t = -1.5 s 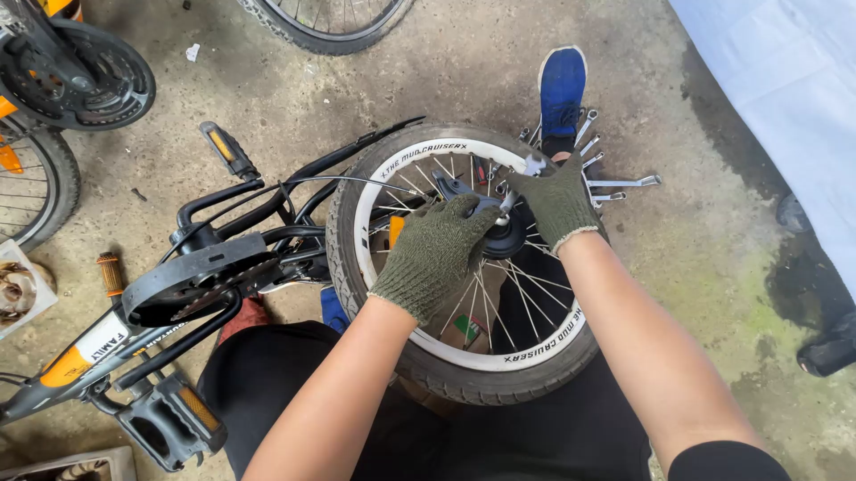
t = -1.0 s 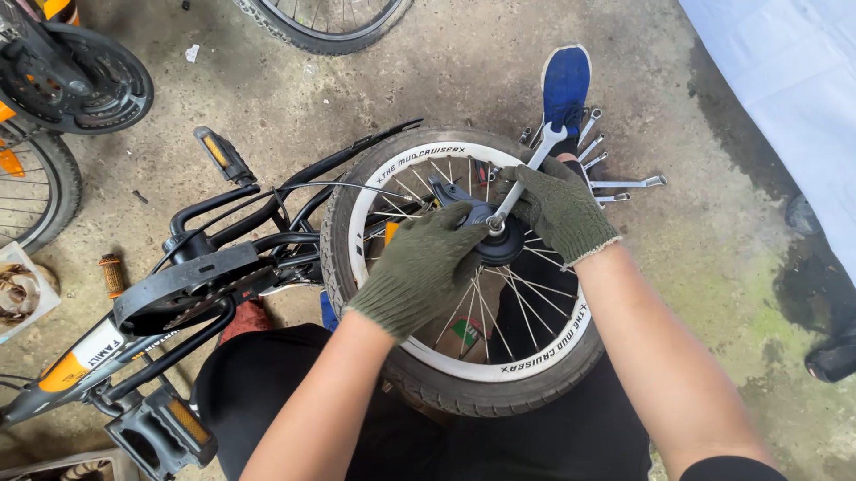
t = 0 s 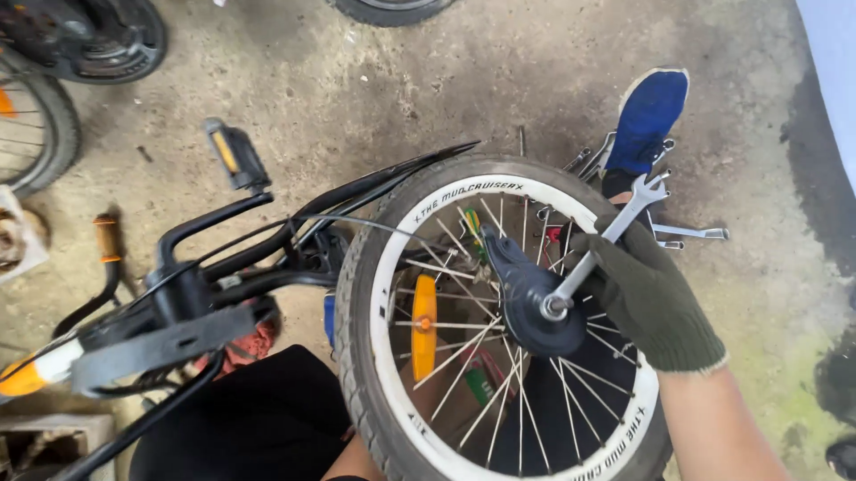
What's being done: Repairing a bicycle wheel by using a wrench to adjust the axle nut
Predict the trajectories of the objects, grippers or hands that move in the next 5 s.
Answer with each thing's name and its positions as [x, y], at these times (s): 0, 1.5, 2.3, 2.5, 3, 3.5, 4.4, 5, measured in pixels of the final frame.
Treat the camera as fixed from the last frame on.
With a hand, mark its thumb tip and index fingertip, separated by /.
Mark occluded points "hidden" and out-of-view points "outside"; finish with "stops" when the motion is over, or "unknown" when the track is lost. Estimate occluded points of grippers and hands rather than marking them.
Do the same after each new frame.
silver open-end wrench: [605, 243] [628, 245] [609, 243] [602, 247] [590, 253] [603, 262] [590, 258] [605, 268]
red-handled pliers: hidden hidden hidden hidden [542, 327] [543, 328] [527, 318] [522, 303]
white-rimmed bicycle wheel: [508, 327] [526, 320] [547, 358] [527, 339] [531, 372] [536, 383] [521, 368] [524, 370]
left hand: [366, 317]/[378, 312] [366, 414]/[365, 378] [465, 411]/[493, 352] [485, 448]/[530, 393] [528, 370]/[545, 348] [509, 384]/[530, 357] [502, 349]/[531, 288] [509, 318]/[526, 274]
right hand: [595, 250]/[587, 208] [625, 245]/[619, 219] [608, 244]/[601, 229] [607, 246]/[602, 234] [596, 255]/[590, 240] [610, 267]/[605, 253] [603, 255]/[597, 245] [604, 283]/[597, 264]

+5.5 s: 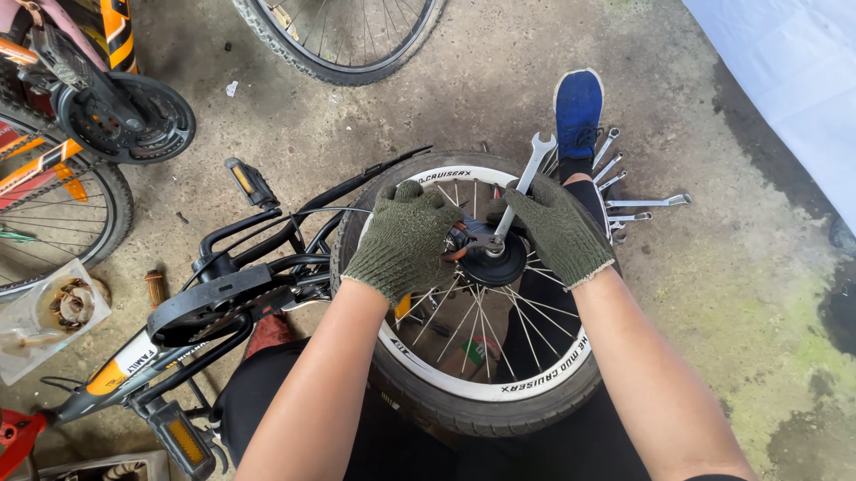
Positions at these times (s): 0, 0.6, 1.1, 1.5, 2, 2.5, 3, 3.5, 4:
left hand: [460, 274]/[463, 201] [459, 253]/[455, 224] stops
right hand: [504, 179]/[516, 180] [485, 183]/[497, 173] [498, 205]/[503, 186] [492, 290]/[500, 276] [405, 338]/[422, 277] [410, 330]/[427, 287] [422, 368]/[388, 332] [528, 355]/[517, 296] [569, 154]/[542, 158]

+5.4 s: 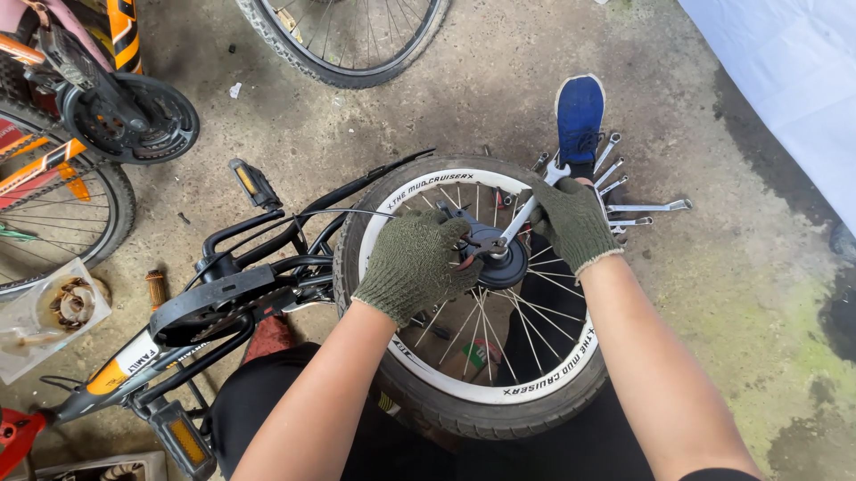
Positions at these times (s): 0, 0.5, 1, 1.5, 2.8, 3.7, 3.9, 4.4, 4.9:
silver open-end wrench: [527, 207] [480, 200] [446, 211] [450, 204] [458, 193] [426, 232] [424, 260] [439, 310] [447, 297]
red-handled pliers: [472, 249] [470, 251] [472, 248] [465, 248] [434, 237] [444, 222] [440, 223] [424, 230] [450, 190]
left hand: [470, 266]/[462, 230] [468, 269]/[463, 232] [479, 266]/[466, 234] [474, 259]/[471, 222] [413, 182]/[462, 146] [393, 234]/[394, 219] [395, 278]/[394, 264] [421, 350]/[419, 321] [428, 339]/[422, 308]
right hand: [547, 180]/[538, 191] [456, 183]/[469, 189] [413, 195]/[420, 185] [483, 225]/[461, 201] [423, 261]/[447, 198] [436, 238]/[436, 192] [439, 242]/[438, 203] [443, 251]/[420, 212] [418, 208]/[444, 190]

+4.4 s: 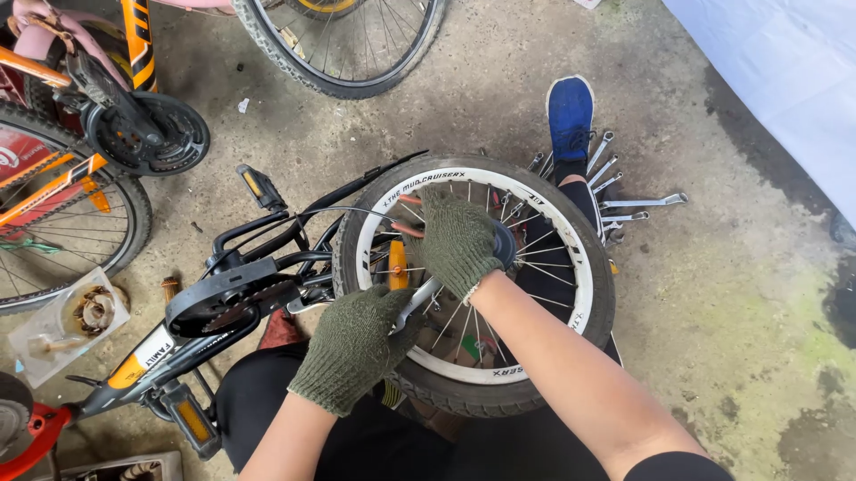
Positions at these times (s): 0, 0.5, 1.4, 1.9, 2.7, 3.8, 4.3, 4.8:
silver open-end wrench: [428, 291] [436, 281] [425, 283] [422, 287] [433, 287] [451, 250] stops
red-handled pliers: [416, 220] [438, 180] [425, 196] [435, 183] [442, 224] [458, 225] stops
left hand: [411, 328]/[409, 302] [418, 320]/[413, 291] [426, 323]/[413, 303] [421, 319]/[413, 306] [424, 305]/[425, 283] [462, 216]/[449, 200] [471, 210]/[455, 189] [478, 222]/[460, 208]
right hand: [434, 239]/[412, 203] [407, 195]/[434, 182] [408, 212]/[420, 141] [423, 218]/[441, 201] [421, 240]/[415, 184] [464, 251]/[467, 202] [485, 255]/[495, 226] [476, 245]/[490, 227]

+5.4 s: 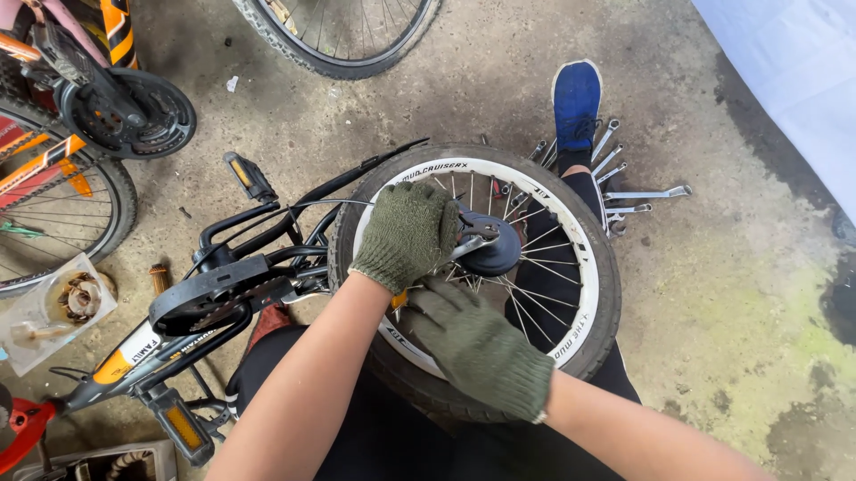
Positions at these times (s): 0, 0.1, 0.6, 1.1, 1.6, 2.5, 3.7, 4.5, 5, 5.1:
silver open-end wrench: [459, 251] [459, 253] [462, 250] [466, 258] [437, 291] [507, 301] [555, 215] stops
left hand: [460, 222]/[444, 218] [461, 219]/[444, 217] [460, 216]/[445, 207] [457, 212]/[445, 204] [456, 215]/[448, 199] [454, 214]/[442, 208] [446, 217]/[432, 217] [482, 230]/[459, 202] [482, 250]/[452, 203] [475, 238]/[448, 214]
right hand: [428, 336]/[411, 317] [420, 334]/[400, 307] [410, 320]/[397, 286] [431, 289]/[414, 267] [429, 296]/[438, 278] [468, 308]/[476, 304] [587, 178]/[567, 200] [574, 184]/[554, 195] [576, 197]/[557, 206] [578, 197]/[557, 202]

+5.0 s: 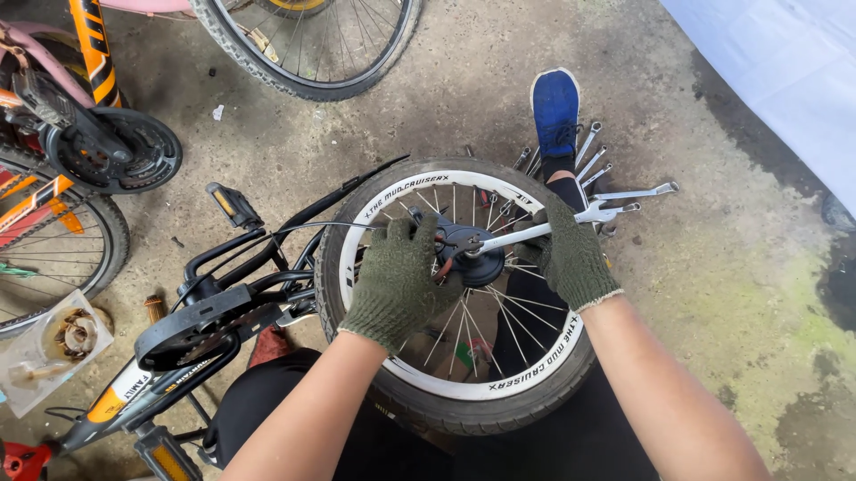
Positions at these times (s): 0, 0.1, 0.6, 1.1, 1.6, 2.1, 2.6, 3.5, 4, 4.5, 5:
silver open-end wrench: [535, 231] [534, 229] [520, 212] [468, 191] [423, 198] [400, 248] [500, 321] [486, 186] [477, 203] [446, 192] [418, 197]
red-handled pliers: [447, 250] [446, 250] [444, 247] [442, 247] [422, 248] [326, 233] [437, 223] [442, 215] [436, 215] [456, 212] [454, 202]
left hand: [464, 267]/[431, 222] [456, 256]/[428, 233] [450, 264]/[432, 232] [450, 264]/[429, 224] [421, 267]/[415, 242] [341, 254]/[333, 224] [437, 244]/[426, 202] [455, 231]/[444, 196] [435, 227]/[438, 208] [452, 222]/[457, 198] [444, 197]/[449, 189]
right hand: [560, 206]/[542, 216] [561, 205]/[542, 212] [524, 188]/[517, 199] [435, 180]/[456, 196] [421, 210]/[425, 198] [424, 250]/[417, 236] [471, 345]/[467, 307] [482, 180]/[489, 158] [461, 206]/[469, 183] [517, 140]/[460, 148] [445, 218]/[464, 161]

